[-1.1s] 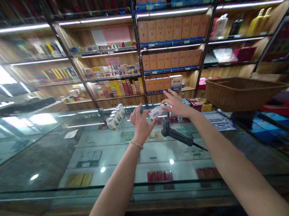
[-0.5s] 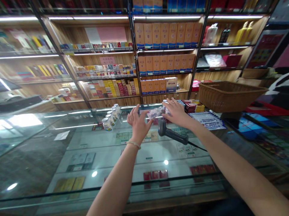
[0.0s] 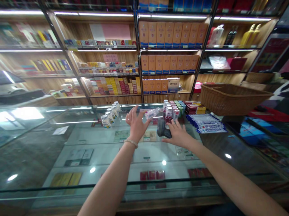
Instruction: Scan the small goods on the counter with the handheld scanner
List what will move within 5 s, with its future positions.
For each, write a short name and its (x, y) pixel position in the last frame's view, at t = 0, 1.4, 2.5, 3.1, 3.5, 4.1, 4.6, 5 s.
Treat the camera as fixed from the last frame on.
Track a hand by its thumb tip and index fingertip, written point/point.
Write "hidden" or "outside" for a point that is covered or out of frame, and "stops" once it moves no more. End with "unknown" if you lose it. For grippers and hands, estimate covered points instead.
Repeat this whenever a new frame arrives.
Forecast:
black handheld barcode scanner: (166, 131) (164, 126) (170, 121) (167, 131) (168, 130) (171, 135) stops
small white and pink gum bottle: (153, 113) (150, 113) (150, 113) (151, 113) (150, 113) (153, 114) (156, 115) (159, 113)
left hand: (148, 119)/(146, 113) (147, 120)/(144, 113) (147, 120)/(144, 113) (148, 120)/(145, 113) (147, 120)/(145, 113) (150, 121)/(147, 113) (156, 123)/(151, 114) (158, 120)/(155, 115)
right hand: (162, 139)/(167, 123) (163, 136)/(162, 130) (172, 129)/(172, 120) (171, 138)/(169, 130) (168, 138)/(170, 128) (159, 108)/(160, 112) (162, 108)/(162, 111) (163, 109)/(161, 108)

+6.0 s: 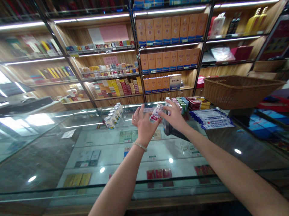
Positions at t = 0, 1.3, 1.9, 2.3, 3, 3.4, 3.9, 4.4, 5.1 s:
small white and pink gum bottle: (156, 113) (128, 126) (128, 125) (127, 123) (128, 114) (128, 112) (127, 112) (126, 110) (125, 109)
left hand: (158, 119)/(153, 115) (124, 129)/(125, 131) (123, 132)/(123, 129) (125, 131)/(125, 126) (125, 121)/(127, 114) (125, 120)/(126, 113) (124, 130)/(126, 123) (130, 134)/(129, 125) (131, 138)/(130, 128)
right hand: (158, 112)/(160, 110) (129, 125)/(130, 124) (132, 127)/(133, 127) (132, 125)/(133, 125) (132, 116)/(132, 116) (131, 114)/(132, 115) (128, 115)/(131, 114) (128, 112)/(130, 112) (128, 111)/(129, 111)

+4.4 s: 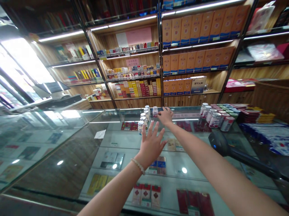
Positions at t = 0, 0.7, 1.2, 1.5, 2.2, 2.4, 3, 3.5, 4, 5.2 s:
small white and pink gum bottle: (215, 120) (215, 120) (215, 120) (215, 120) (215, 120) (215, 120) (215, 120) (215, 120) (215, 115) (203, 121)
left hand: (167, 141)/(164, 130) (168, 147)/(165, 134) (166, 145)/(165, 133) (166, 145)/(165, 134) (200, 131)/(194, 118) (210, 129)/(202, 116) (210, 131)/(206, 119) (205, 130)/(199, 118) stops
right hand: (157, 114)/(158, 115) (156, 113)/(157, 113) (160, 118)/(162, 109) (169, 125)/(168, 116) (215, 127)/(209, 116) (226, 126)/(218, 119) (229, 126)/(223, 117) (220, 115)/(217, 104) (219, 114)/(213, 111) (208, 108)/(210, 115)

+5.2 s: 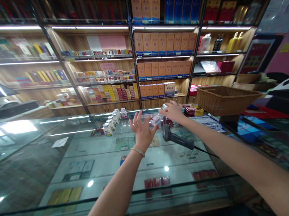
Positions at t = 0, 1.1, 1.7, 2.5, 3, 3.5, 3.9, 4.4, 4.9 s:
black handheld barcode scanner: (174, 138) (171, 134) (174, 126) (170, 132) (169, 130) (169, 131) (171, 132) (169, 136) (170, 136)
left hand: (156, 125)/(151, 119) (152, 126)/(149, 120) (149, 125)/(145, 120) (149, 125)/(145, 119) (148, 125)/(145, 120) (149, 125)/(145, 119) (150, 126)/(146, 120) stops
right hand: (158, 110)/(162, 116) (168, 142)/(170, 130) (172, 134)/(171, 128) (166, 143)/(165, 136) (167, 142)/(166, 132) (167, 141)/(169, 132) (172, 138)/(173, 132) (172, 142)/(170, 134) (168, 142)/(171, 134)

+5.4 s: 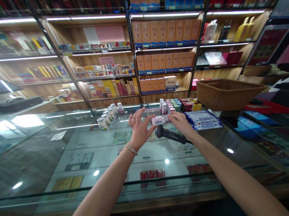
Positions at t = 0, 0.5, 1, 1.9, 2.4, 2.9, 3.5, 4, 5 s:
small white and pink gum bottle: (159, 120) (156, 117) (145, 116) (120, 122) (118, 128) (118, 128) (117, 124) (117, 118) (117, 114)
left hand: (155, 126)/(153, 117) (155, 125)/(151, 114) (149, 122)/(145, 119) (126, 126)/(122, 128) (125, 131)/(120, 130) (118, 130)/(114, 122) (115, 126)/(118, 121) (114, 117)/(119, 113) (111, 112)/(118, 111)
right hand: (168, 115)/(166, 121) (163, 113)/(163, 112) (150, 112)/(147, 108) (123, 118)/(123, 116) (120, 124)/(121, 122) (126, 128)/(127, 122) (123, 127)/(125, 128) (121, 120)/(123, 121) (122, 116)/(122, 117)

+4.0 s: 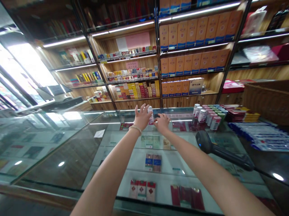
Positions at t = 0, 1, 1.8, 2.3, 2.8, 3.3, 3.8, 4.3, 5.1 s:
small white and pink gum bottle: (151, 119) (149, 114) (149, 114) stops
left hand: (148, 118)/(152, 114) (144, 112)/(150, 112) (146, 113)/(149, 110) (144, 112)/(149, 109) (144, 110)/(145, 102) (156, 106)/(153, 97) (176, 114)/(171, 105) (181, 126)/(179, 116) (183, 126)/(184, 118)
right hand: (153, 121)/(154, 122) (153, 117)/(153, 118) (152, 116)/(152, 117) (153, 116)/(153, 115) (150, 118)/(153, 109) (164, 114)/(164, 107) (211, 115)/(207, 107) (221, 124)/(217, 117) (202, 113)/(202, 104)

